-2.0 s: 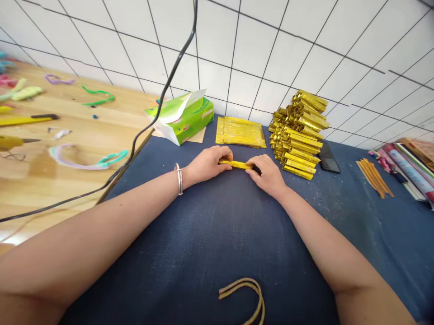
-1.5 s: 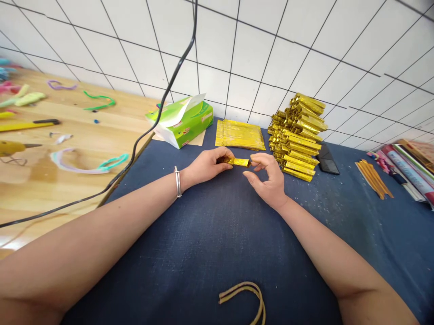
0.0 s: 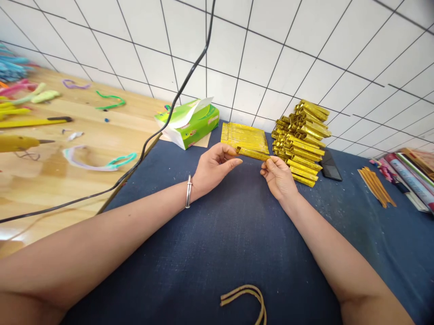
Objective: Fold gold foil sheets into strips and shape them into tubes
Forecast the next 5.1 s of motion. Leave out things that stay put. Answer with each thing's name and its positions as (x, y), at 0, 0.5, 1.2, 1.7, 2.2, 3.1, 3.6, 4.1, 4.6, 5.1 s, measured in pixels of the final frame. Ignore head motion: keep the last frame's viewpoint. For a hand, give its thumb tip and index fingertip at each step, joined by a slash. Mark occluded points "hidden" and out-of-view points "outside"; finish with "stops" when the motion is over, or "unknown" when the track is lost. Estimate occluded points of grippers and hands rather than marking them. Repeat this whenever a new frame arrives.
folded gold foil tube: (253, 154) (249, 155) (239, 162) (241, 166) (241, 168) stops
left hand: (241, 162)/(234, 156) (235, 154)/(230, 154) (227, 163)/(229, 153) (231, 166)/(232, 159) (230, 168)/(233, 165) (232, 170)/(235, 165) (233, 172)/(232, 169) (234, 174)/(231, 172) (233, 171)/(236, 166) (235, 172)/(236, 168)
right hand: (269, 161)/(268, 160) (264, 164)/(264, 161) (263, 168)/(261, 163) (259, 171)/(255, 162) (255, 174)/(252, 169) (257, 176)/(250, 165) (254, 175)/(249, 168) (251, 177)/(248, 167) (253, 178)/(248, 166) (251, 175)/(247, 172)

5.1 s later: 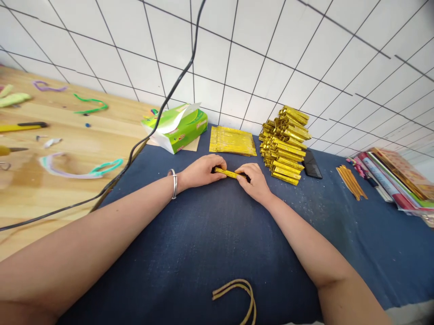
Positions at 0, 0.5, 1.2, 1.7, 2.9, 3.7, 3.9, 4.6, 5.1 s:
folded gold foil tube: (230, 173) (231, 177) (230, 177) (231, 176) (308, 144) (297, 146) (297, 146) hidden hidden
left hand: (224, 175)/(226, 171) (227, 173)/(225, 166) (226, 181)/(227, 174) (226, 181)/(227, 175) (224, 170)/(224, 168) (224, 171)/(224, 170) (224, 172)/(224, 170) (222, 160)/(219, 166) (211, 145)/(202, 160)
right hand: (240, 176)/(236, 174) (238, 182)/(232, 174) (236, 182)/(234, 173) (236, 181)/(233, 175) (312, 149)/(313, 141) (301, 151)/(303, 142) (300, 151)/(300, 148) (292, 152)/(291, 154) (242, 182)/(250, 185)

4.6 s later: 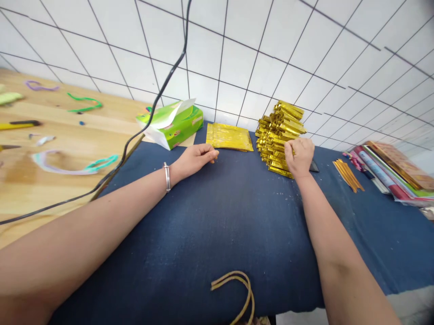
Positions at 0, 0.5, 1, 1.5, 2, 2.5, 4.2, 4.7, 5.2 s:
left hand: (217, 153)/(215, 160) (206, 139)/(197, 154) (215, 151)/(197, 154) (209, 148)/(196, 151) (199, 141)/(190, 142) (200, 140)/(190, 142) unknown
right hand: (287, 145)/(287, 147) (239, 176)/(247, 180) (237, 178)/(246, 182) (239, 178)/(246, 182) (241, 156)/(241, 148) (238, 135)/(238, 141) (234, 142)/(232, 141) (230, 142)/(229, 140) (234, 140)/(236, 147)

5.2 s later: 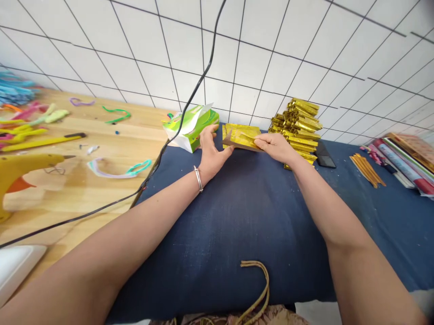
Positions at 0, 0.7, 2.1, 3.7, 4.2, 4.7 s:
gold foil sheet with tan back: (243, 139) (252, 167) (244, 170) stops
left hand: (232, 149)/(220, 129) (242, 164)/(238, 161) (238, 174)/(239, 157) unknown
right hand: (254, 141)/(254, 147) (269, 165)/(265, 155) (240, 176)/(243, 158) (223, 160)/(224, 151) (237, 161)/(237, 150) (245, 162)/(241, 150)

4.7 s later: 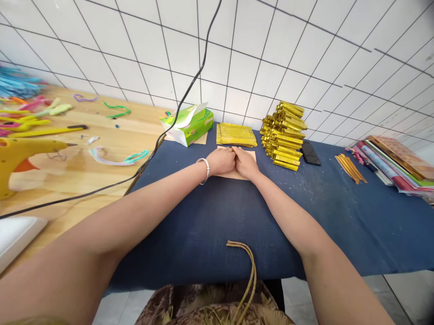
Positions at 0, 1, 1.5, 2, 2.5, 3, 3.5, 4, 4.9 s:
left hand: (236, 159)/(238, 154) (238, 158)/(237, 148) (239, 157)/(237, 149) (239, 158)/(237, 148) (239, 157)/(238, 148) (236, 161)/(235, 149) (234, 152)/(227, 138) (232, 147)/(232, 136) (242, 157)/(246, 150)
right hand: (237, 156)/(233, 146) (239, 154)/(235, 145) (240, 149)/(244, 132) (239, 149)/(237, 144) (240, 149)/(236, 147) (240, 156)/(239, 146) stops

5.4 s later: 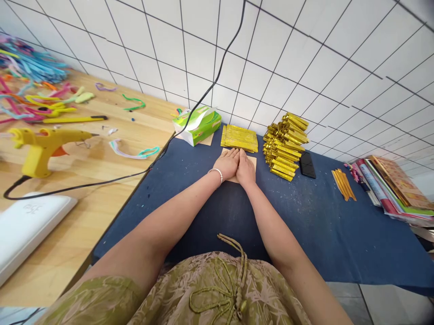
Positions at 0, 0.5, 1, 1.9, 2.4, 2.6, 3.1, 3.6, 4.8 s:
left hand: (238, 162)/(241, 152) (237, 164)/(233, 151) (240, 149)/(242, 140) (243, 156)/(246, 149) (236, 162)/(237, 152) (236, 163)/(234, 152) (235, 157)/(236, 145) (242, 166)/(248, 156) (238, 164)/(240, 154)
right hand: (240, 162)/(241, 150) (241, 164)/(247, 154) (249, 152)/(251, 144) (243, 153)/(241, 147) (238, 163)/(237, 153) (239, 163)/(242, 153) (247, 158)/(250, 148) (242, 157)/(240, 149) (238, 159)/(240, 152)

